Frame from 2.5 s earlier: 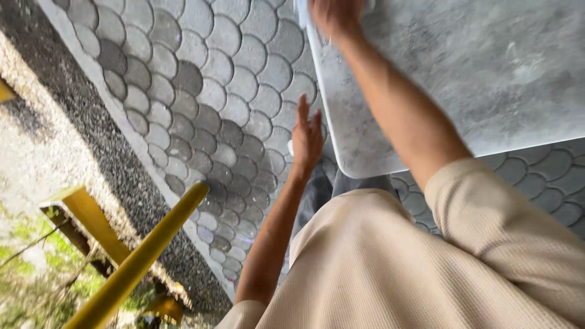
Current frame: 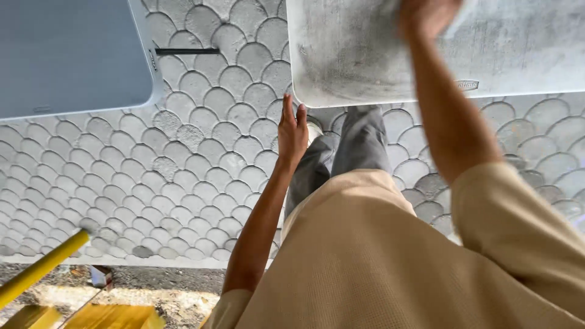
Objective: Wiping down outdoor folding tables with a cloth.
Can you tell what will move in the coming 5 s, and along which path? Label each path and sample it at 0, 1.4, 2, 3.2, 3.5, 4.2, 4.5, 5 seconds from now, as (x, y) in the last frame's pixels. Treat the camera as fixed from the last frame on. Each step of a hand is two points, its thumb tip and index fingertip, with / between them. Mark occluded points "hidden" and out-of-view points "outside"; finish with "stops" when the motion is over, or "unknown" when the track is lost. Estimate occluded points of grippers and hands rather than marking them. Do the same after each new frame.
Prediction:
left hand: (304, 105)/(289, 93) (407, 49)/(380, 9) (513, 78)/(500, 51) outside outside/(570, 50) outside outside/(456, 9) outside

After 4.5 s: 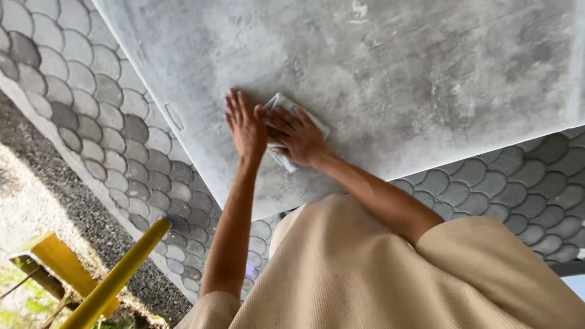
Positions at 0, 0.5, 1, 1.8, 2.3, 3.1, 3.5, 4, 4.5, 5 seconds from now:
folded pale grey cleaning cloth: (292, 130) (300, 39) (323, 84) (353, 143) (417, 162) (491, 77) (443, 98) (422, 91) (464, 36) (457, 16)
left hand: (261, 107)/(240, 92) (253, 61)/(238, 43) (259, 56)/(242, 37) (305, 127)/(308, 99) (331, 176)/(328, 150) (380, 119)/(366, 98) (381, 115)/(367, 92) (384, 148)/(369, 137) (390, 110)/(373, 88) (388, 84)/(363, 32)
right hand: (277, 146)/(269, 121) (282, 55)/(295, 18) unknown

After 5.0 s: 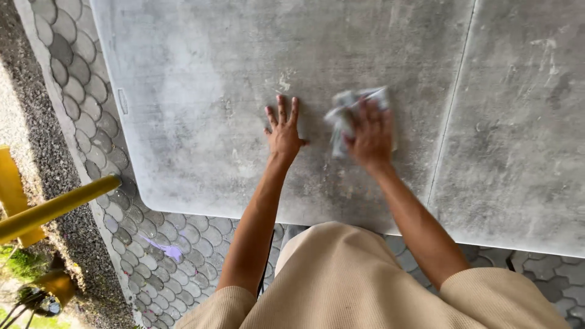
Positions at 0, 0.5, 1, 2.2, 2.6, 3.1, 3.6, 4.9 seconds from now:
folded pale grey cleaning cloth: (360, 120) (339, 122) (374, 72) (181, 180) (146, 134) (139, 89) (154, 59) outside
left hand: (304, 146)/(294, 100) (301, 145)/(293, 93) (301, 143)/(283, 107) (165, 236)/(161, 225) (100, 213)/(97, 203) (62, 145)/(65, 134) (50, 60)/(61, 49) outside
right hand: (342, 134)/(348, 108) (327, 137)/(320, 110) (346, 71)/(376, 43) (175, 192)/(170, 172) (132, 141)/(133, 119) (126, 90)/(135, 70) (134, 54)/(156, 43) outside

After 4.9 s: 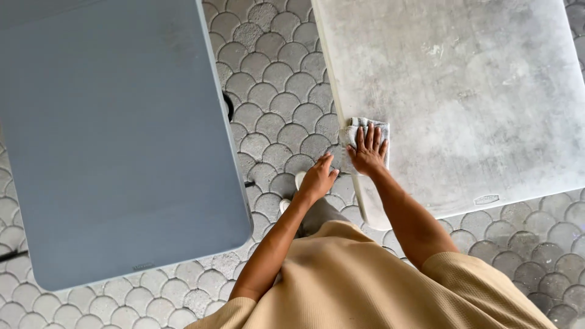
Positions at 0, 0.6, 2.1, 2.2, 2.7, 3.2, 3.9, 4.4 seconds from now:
folded pale grey cleaning cloth: (365, 143) (346, 50) hidden (454, 25) (330, 3) outside outside outside
left hand: (337, 172)/(332, 156) (326, 68)/(316, 48) (328, 14)/(324, 2) (329, 19)/(325, 6) (316, 4)/outside outside outside outside
right hand: (348, 144)/(362, 127) (329, 58)/(343, 41) unknown

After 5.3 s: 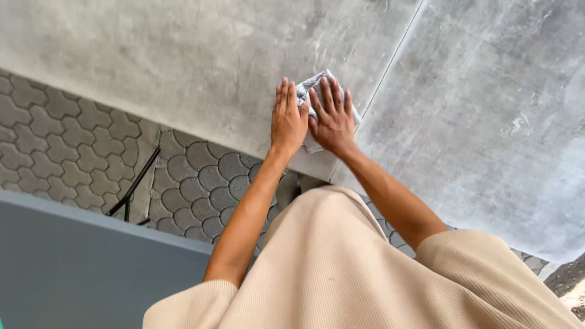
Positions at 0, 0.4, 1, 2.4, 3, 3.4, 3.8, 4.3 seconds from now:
folded pale grey cleaning cloth: (325, 105) (320, 26) (213, 104) hidden (34, 32) outside outside hidden
left hand: (307, 104)/(292, 83) (260, 120)/(241, 107) (233, 131)/(221, 115) outside outside outside outside outside
right hand: (307, 114)/(311, 88) (313, 20)/(315, 15) (213, 117)/(199, 92) unknown

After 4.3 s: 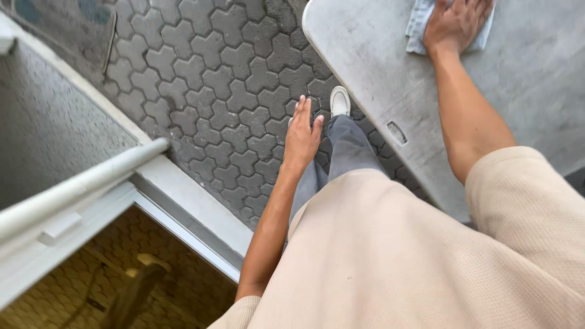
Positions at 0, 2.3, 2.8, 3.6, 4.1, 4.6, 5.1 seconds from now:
folded pale grey cleaning cloth: hidden outside outside (419, 121) (429, 179) (408, 303) (573, 327)
left hand: (319, 119)/(308, 101) outside outside outside (430, 175)/(431, 166) outside/(428, 319) outside

